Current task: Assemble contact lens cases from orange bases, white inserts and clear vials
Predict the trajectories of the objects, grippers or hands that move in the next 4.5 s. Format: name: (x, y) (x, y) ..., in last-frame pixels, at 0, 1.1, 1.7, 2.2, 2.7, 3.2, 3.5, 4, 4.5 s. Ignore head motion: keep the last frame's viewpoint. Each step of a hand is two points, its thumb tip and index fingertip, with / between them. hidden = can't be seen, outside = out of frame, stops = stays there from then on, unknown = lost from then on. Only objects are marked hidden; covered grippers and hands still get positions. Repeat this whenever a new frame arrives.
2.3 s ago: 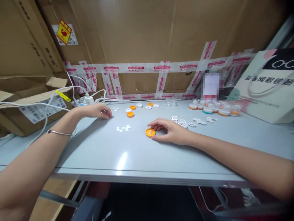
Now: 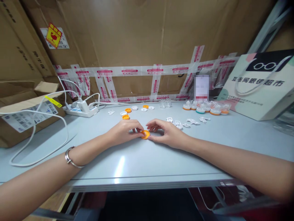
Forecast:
orange round base: (145, 134) (146, 134) (145, 134) (145, 135) (145, 134) (144, 133) (144, 131) (144, 127) (143, 125)
small white gear: hidden hidden hidden hidden hidden hidden (113, 132) (113, 128) (114, 126)
left hand: (144, 135)/(144, 134) (143, 137)/(146, 135) (143, 135)/(146, 136) (142, 137)/(146, 139) (136, 125)/(140, 125) (111, 133)/(116, 130) (112, 132)/(114, 131) (112, 129)/(114, 129) (114, 126)/(115, 128)
right hand: (149, 138)/(146, 128) (149, 137)/(146, 134) (148, 137)/(147, 137) (149, 138)/(146, 140) (148, 138)/(147, 136) (147, 136)/(145, 131) (148, 136)/(143, 129) (147, 134)/(142, 127) (147, 131)/(142, 127)

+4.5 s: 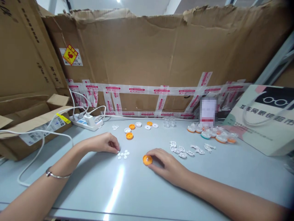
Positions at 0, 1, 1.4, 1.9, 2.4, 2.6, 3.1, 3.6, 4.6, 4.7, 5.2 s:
small white gear: (119, 152) (137, 159) (146, 162) (147, 161) (145, 162) stops
small white gear: hidden hidden hidden hidden hidden (123, 154) (120, 155) (125, 143) (150, 161) (150, 161) (149, 163)
left hand: (118, 153)/(119, 153) (143, 162)/(144, 163) (143, 163)/(143, 164) (140, 162)/(147, 163) (131, 146)/(134, 146) (122, 150)/(124, 150) (120, 157)/(121, 155) (125, 144)/(127, 146) (146, 169)/(146, 157) (147, 169)/(147, 159) (148, 168)/(146, 160)
right hand: (151, 165)/(146, 159) (149, 167)/(145, 158) (150, 166)/(146, 161) (150, 167)/(146, 161) (150, 167)/(146, 161) (150, 167)/(146, 160) (149, 171)/(146, 157) (158, 157)/(155, 153) (155, 160)/(152, 163) (154, 161)/(151, 164) (153, 165)/(148, 166)

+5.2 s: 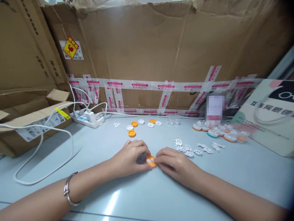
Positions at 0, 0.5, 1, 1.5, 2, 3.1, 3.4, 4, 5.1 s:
orange round base: (151, 161) (151, 161) (149, 158) (149, 157) (149, 157) (149, 158) (149, 157) (148, 154) (148, 154)
white round cover insert: (130, 128) (130, 128) (130, 128) (130, 127) (130, 124) (147, 150) (146, 149) (146, 147) (143, 145)
small white gear: (149, 161) (149, 160) (146, 156) (146, 156) (146, 156) (147, 157) (146, 157) hidden (145, 153)
small white gear: (153, 161) (153, 162) (151, 157) (152, 157) (152, 157) (151, 158) (152, 158) hidden (150, 152)
left hand: (154, 167)/(151, 159) (153, 166)/(151, 157) (148, 161)/(146, 149) (127, 128)/(129, 127) (131, 123)/(130, 125) (153, 145)/(153, 147) (153, 144)/(151, 150) (155, 145)/(150, 142) unknown
right hand: (159, 163)/(153, 164) (161, 166)/(153, 167) (161, 133)/(159, 136) (158, 139)/(156, 142) (166, 143)/(162, 146) (151, 165)/(151, 154) (151, 164)/(152, 154) (151, 161)/(151, 151) unknown

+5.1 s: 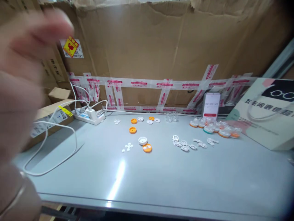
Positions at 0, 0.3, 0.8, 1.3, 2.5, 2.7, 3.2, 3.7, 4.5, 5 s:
white round cover insert: (143, 141) (143, 141) (143, 141) (143, 141) (148, 140) (148, 142) (149, 145) stops

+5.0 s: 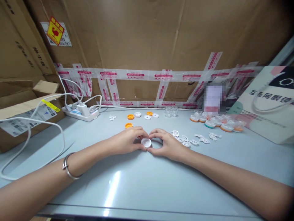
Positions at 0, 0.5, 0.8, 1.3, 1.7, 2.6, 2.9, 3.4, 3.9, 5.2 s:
white lens holder stem: (217, 136) (217, 136) (217, 136) (215, 133) (173, 120) (146, 127) (146, 127) (146, 126) (147, 129) (149, 126)
white lens basket: (175, 133) (175, 133) (175, 133) (175, 133) (175, 133) (175, 133) (176, 132) (171, 125) (151, 124) (153, 126)
left hand: (147, 149)/(150, 141) (147, 147)/(149, 141) (146, 145)/(150, 134) (146, 145)/(151, 136) (152, 145)/(155, 127) (146, 134)/(150, 120) (147, 133)/(152, 121) (148, 134)/(153, 120) (150, 139)/(155, 121) (153, 139)/(157, 121)
right hand: (149, 150)/(145, 142) (153, 148)/(148, 135) (207, 124)/(208, 126) (220, 136)/(221, 135) (176, 124)/(176, 121) (177, 129)/(180, 130) (174, 133)/(178, 133) (172, 126)/(169, 126) (154, 123)/(149, 124) (155, 126)/(152, 121)

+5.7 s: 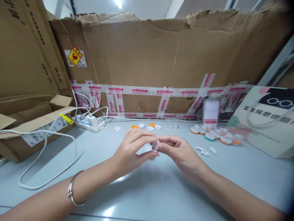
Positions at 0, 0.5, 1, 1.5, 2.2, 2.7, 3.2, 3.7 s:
left hand: (157, 153)/(159, 141) (157, 152)/(158, 143) (156, 150)/(158, 145) (159, 156)/(159, 142) (159, 156)/(158, 146) (160, 159)/(160, 142) (154, 151)/(153, 137) (155, 155)/(155, 141)
right hand: (157, 145)/(154, 140) (156, 144)/(152, 142) (154, 147)/(150, 144) (155, 146)/(150, 147) (155, 147)/(148, 141) (156, 146)/(148, 145) (174, 136)/(174, 135) (179, 140)/(181, 141)

